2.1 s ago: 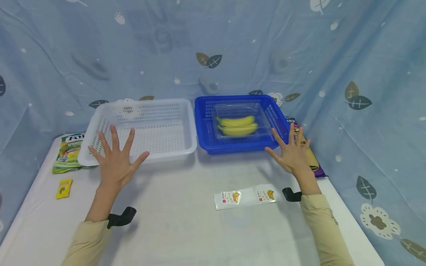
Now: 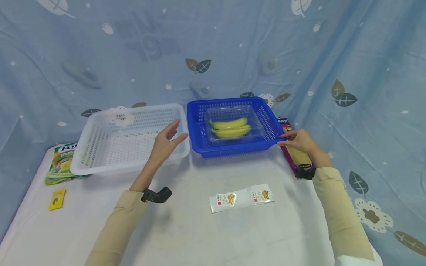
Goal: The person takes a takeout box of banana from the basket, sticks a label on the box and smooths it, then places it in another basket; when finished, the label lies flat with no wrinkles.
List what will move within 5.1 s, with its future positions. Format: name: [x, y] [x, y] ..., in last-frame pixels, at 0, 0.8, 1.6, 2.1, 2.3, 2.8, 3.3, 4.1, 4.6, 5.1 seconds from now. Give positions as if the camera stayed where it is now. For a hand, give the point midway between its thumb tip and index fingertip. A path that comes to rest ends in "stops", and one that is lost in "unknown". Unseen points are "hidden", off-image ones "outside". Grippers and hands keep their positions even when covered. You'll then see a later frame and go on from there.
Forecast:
clear plastic box of bananas: [231, 124] [231, 124] [231, 124] [231, 124] [231, 124] [234, 124] [234, 124] [235, 123] [238, 117] [239, 118]
left hand: [183, 127] [205, 123] [215, 119] [217, 119] [219, 119] [224, 123] stops

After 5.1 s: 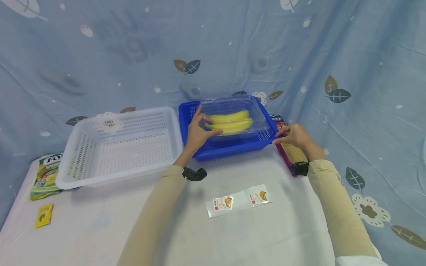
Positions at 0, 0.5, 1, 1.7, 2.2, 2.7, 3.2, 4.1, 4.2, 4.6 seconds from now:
clear plastic box of bananas: [232, 119] [229, 121] [221, 122] [209, 133] [209, 153] [202, 178] [186, 201] [162, 210] [157, 210] [148, 210]
left hand: [217, 126] [214, 128] [203, 130] [183, 149] [179, 177] [172, 208] [157, 233] [132, 244] [128, 245] [117, 245]

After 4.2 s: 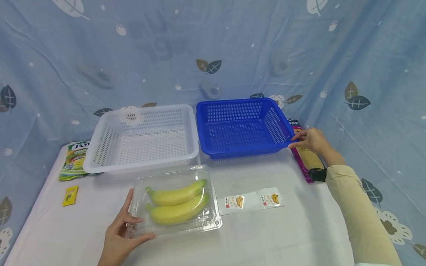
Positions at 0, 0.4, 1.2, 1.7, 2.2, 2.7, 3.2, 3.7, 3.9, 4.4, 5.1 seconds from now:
clear plastic box of bananas: [175, 201] [166, 200] [157, 201] [155, 196] stops
left hand: [147, 231] [136, 230] [128, 229] [126, 223] [126, 218] [127, 217] [131, 214] [203, 207] [228, 209] [227, 207] [225, 205]
right hand: [293, 144] [294, 144] [293, 144] [293, 145] [293, 145] [293, 145] [294, 144] [281, 164] [275, 175] [256, 196] [245, 200]

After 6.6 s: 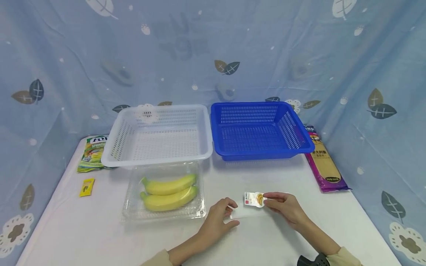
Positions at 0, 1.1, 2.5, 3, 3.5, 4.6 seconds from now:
white banana label sticker: [254, 199] [244, 198] [202, 178] [183, 179] [171, 184] [168, 186]
left hand: [239, 217] [138, 208] stops
right hand: [265, 200] [254, 198] [213, 175] [191, 171] [172, 175] [168, 179]

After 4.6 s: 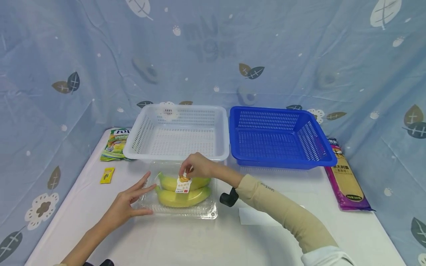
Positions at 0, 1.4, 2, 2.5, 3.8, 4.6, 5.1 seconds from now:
left hand: [154, 201] [154, 200] [155, 200] [155, 200] [155, 200] [137, 168] [135, 158]
right hand: [184, 177] [181, 179] [180, 187] [177, 193] [198, 194] [198, 196] [197, 201]

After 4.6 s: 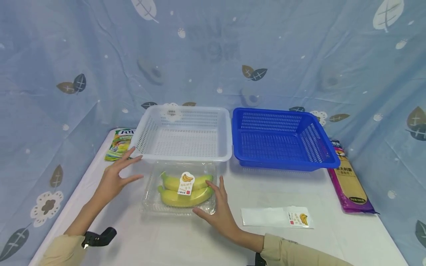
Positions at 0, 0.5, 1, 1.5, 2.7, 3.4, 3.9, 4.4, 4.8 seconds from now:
clear plastic box of bananas: [184, 189] [183, 190] [183, 190] [187, 189] [187, 192] [184, 188] [185, 177] [186, 171] [186, 165]
white banana label sticker: [186, 184] [185, 184] [186, 184] [190, 184] [191, 187] [190, 181] [189, 170] [189, 162] [189, 156]
left hand: [141, 168] [139, 158] [139, 157] [139, 153] [139, 158] [139, 154] stops
right hand: [200, 196] [200, 201] [202, 208] [208, 209] [211, 213] [210, 209] [210, 197] [210, 188] [209, 179]

